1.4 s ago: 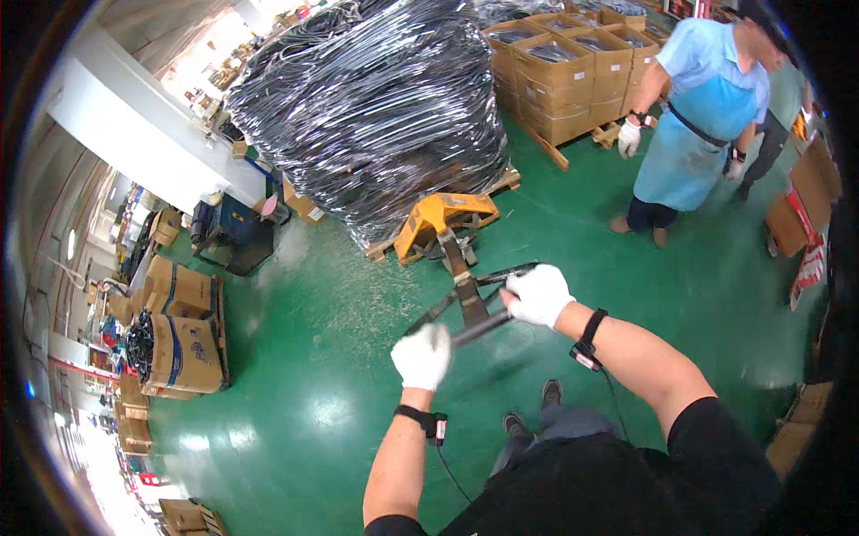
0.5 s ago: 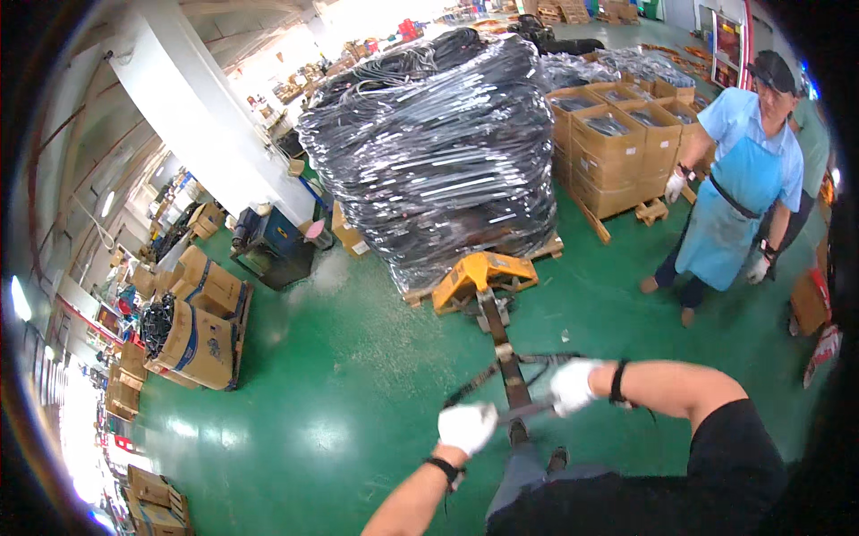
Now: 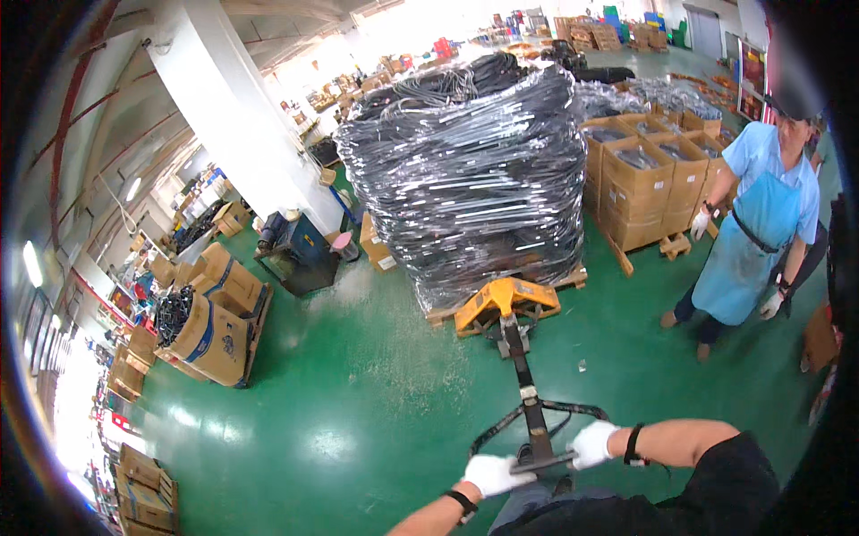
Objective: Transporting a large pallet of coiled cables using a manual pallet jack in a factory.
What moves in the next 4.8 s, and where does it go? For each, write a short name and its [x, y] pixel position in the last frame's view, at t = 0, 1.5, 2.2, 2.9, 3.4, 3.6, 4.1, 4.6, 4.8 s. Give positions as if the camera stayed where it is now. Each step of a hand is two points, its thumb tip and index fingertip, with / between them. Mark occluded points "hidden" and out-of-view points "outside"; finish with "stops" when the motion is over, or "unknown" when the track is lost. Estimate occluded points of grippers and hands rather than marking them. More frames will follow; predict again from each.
left hand: [533, 475]/[509, 471] [524, 484]/[512, 483] [537, 510]/[529, 507] [543, 460]/[530, 452] [541, 503]/[529, 499] [537, 477]/[525, 471] [533, 471]/[519, 467] [536, 479]/[523, 475] [521, 414]/[505, 408]
right hand: [573, 465]/[576, 454] [577, 474]/[583, 464] [586, 489]/[591, 478] [600, 446]/[609, 432] [594, 487]/[598, 476] [594, 463]/[596, 451] [591, 458]/[598, 442] [589, 466]/[594, 452] [584, 392]/[589, 380]

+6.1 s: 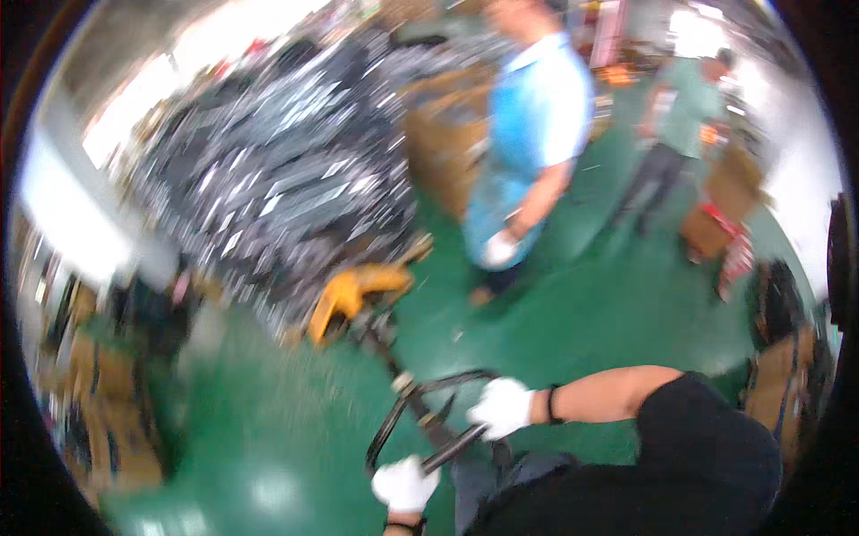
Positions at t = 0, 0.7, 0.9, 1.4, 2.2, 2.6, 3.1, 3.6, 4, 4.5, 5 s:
yellow manual pallet jack: [360, 316] [350, 330] [354, 330] [356, 312] [354, 322] [354, 316] [365, 322] [373, 354] [374, 363] [371, 373] [394, 394]
plastic-wrapped pallet of coiled black cables: [282, 188] [282, 188] [282, 188] [282, 188] [282, 188] [282, 188] [282, 188] [277, 225] [278, 247] [272, 250] [293, 279]
left hand: [435, 465]/[419, 473] [436, 458]/[421, 457] [397, 422]/[381, 421] [472, 490]/[459, 492] [424, 449]/[406, 451] [461, 482]/[449, 484] [462, 475]/[451, 476] [434, 448]/[425, 442] [429, 439]/[417, 431] [438, 451]/[427, 441] [460, 474]/[446, 465]
right hand: [487, 435]/[483, 420] [489, 416]/[487, 404] [455, 378]/[452, 364] [519, 459]/[518, 445] [480, 410]/[479, 394] [513, 449]/[512, 434] [488, 462]/[487, 449] [457, 429]/[458, 418] [452, 424]/[452, 413] [464, 431]/[463, 419] [486, 450]/[485, 440]

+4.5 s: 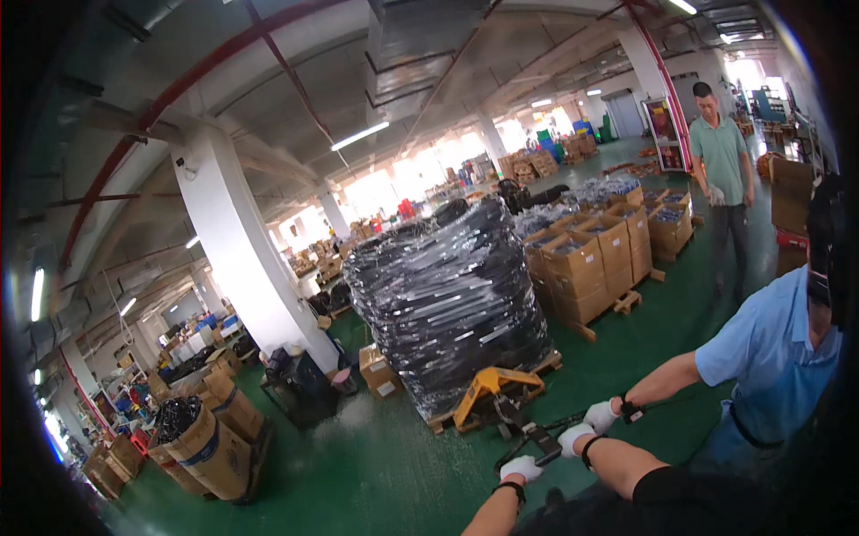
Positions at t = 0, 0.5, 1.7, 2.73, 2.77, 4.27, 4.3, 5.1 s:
yellow manual pallet jack: [498, 397] [503, 402] [507, 411] [507, 414] [506, 412] [569, 408] [576, 406] [626, 394]
plastic-wrapped pallet of coiled black cables: [446, 306] [461, 311] [479, 287] [518, 269] [523, 269] [622, 235] [627, 238] [648, 221]
left hand: [541, 469]/[534, 466] [555, 482]/[545, 480] [561, 503]/[551, 503] [597, 464]/[582, 470] [599, 459]/[584, 465] [695, 327]/[694, 328] [694, 325]/[693, 326] [690, 281]/[693, 284]
right hand: [565, 452]/[567, 447] [581, 462]/[582, 458] [590, 478]/[592, 474] [683, 488]/[683, 482] [692, 495]/[693, 491] [799, 335]/[797, 341] [798, 329]/[796, 334] [814, 304]/[817, 313]

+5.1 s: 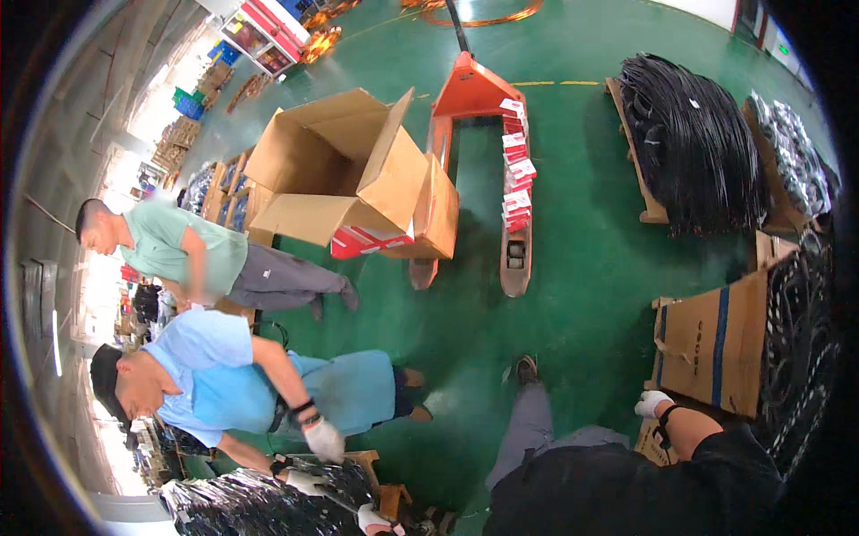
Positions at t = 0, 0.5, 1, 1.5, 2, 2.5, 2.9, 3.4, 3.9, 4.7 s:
yellow manual pallet jack: [395, 505] [398, 514] [404, 485] [404, 485] [404, 485] [404, 485] outside outside outside outside
plastic-wrapped pallet of coiled black cables: [268, 507] [265, 520] outside outside outside outside [273, 529] [276, 530] [270, 518] [266, 527]
left hand: [368, 500]/[375, 497] [338, 438]/[343, 441] [369, 421]/[356, 428] [486, 529]/[487, 533] outside outside outside outside outside outside
right hand: [635, 410]/[642, 406] [600, 305]/[602, 305] [495, 256]/[502, 254] [389, 397]/[387, 395] [299, 508]/[283, 501] outside outside outside outside outside

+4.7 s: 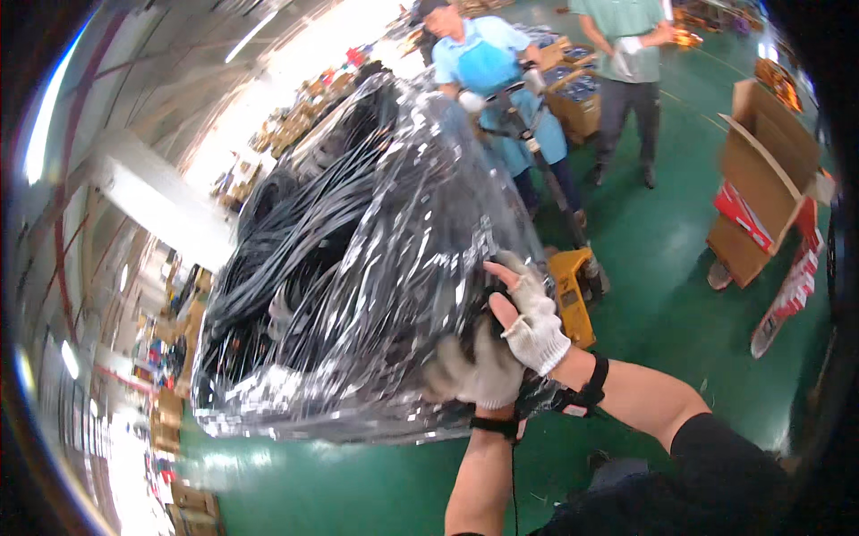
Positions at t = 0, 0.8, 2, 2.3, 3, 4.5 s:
yellow manual pallet jack: [574, 285] [490, 172] [607, 211] [615, 274] [617, 287] [601, 271]
plastic-wrapped pallet of coiled black cables: [369, 268] [376, 271] [374, 275] [382, 288] [405, 295] [395, 310]
left hand: [494, 336]/[483, 323] [370, 332]/[331, 322] [357, 390]/[304, 365] [455, 418]/[413, 416] [548, 332]/[511, 353] [500, 325]/[462, 364]
right hand: [494, 296]/[492, 265] [512, 248]/[509, 224] [507, 162]/[482, 124] [397, 294]/[363, 246] [452, 275]/[424, 246] [444, 317]/[410, 277]

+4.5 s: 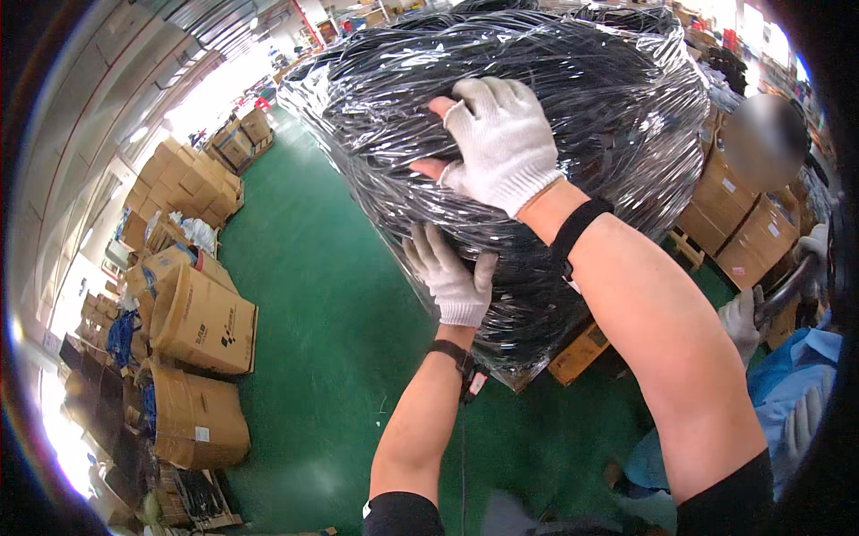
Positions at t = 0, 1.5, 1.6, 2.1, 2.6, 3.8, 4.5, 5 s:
yellow manual pallet jack: [585, 352] [478, 187] [470, 175] [443, 156] [423, 139] [383, 114] [323, 133] [297, 137]
plastic-wrapped pallet of coiled black cables: [503, 174] [394, 120] [392, 110] [368, 102] [353, 100] [332, 91] [292, 110] [274, 116]
left hand: [489, 251]/[425, 225] [430, 178]/[392, 148] [410, 165]/[385, 148] [370, 138]/[346, 161] [360, 135]/[342, 154] [325, 120]/[309, 135] [317, 126]/[296, 123] [297, 133]/[281, 131]
right hand: [428, 162]/[440, 104] [380, 91]/[383, 60] [374, 95]/[377, 64] [367, 100]/[369, 72] [361, 97]/[361, 71] [309, 86]/[311, 68] [277, 96]/[277, 81] [259, 104]/[260, 90]

